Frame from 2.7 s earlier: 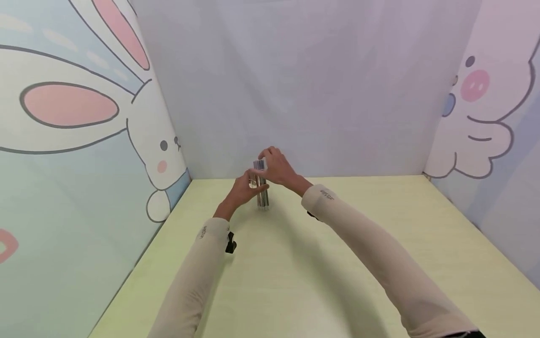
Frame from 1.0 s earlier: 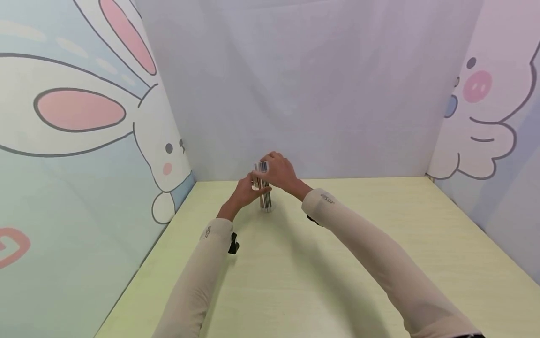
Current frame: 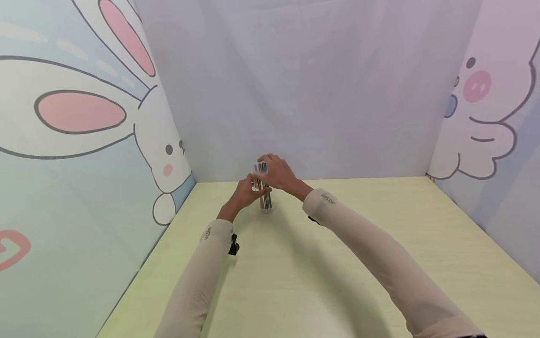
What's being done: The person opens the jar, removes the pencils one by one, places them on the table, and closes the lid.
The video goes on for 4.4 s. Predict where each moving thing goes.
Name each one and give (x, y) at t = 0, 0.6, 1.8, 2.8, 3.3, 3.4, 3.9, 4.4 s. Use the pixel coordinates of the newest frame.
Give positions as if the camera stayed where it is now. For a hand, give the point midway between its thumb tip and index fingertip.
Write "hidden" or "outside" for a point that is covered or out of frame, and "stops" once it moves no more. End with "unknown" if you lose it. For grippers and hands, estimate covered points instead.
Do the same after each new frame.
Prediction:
clear round plastic lid: (262, 167) (262, 167) (291, 169) (286, 205) (285, 208) stops
right hand: (255, 167) (257, 168) (289, 170) (284, 208) (284, 210) (284, 210) (283, 194) (276, 173)

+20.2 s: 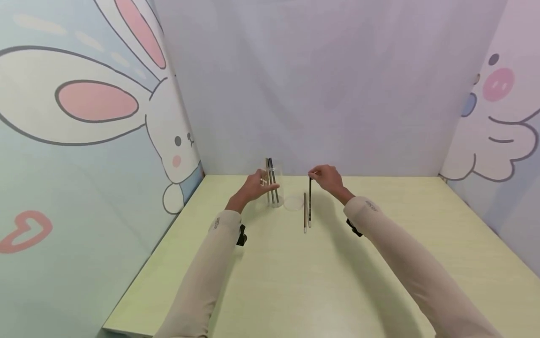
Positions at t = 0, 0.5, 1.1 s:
black pencil: (310, 201) (308, 209) (306, 213)
right hand: (310, 174) (311, 185) (308, 192)

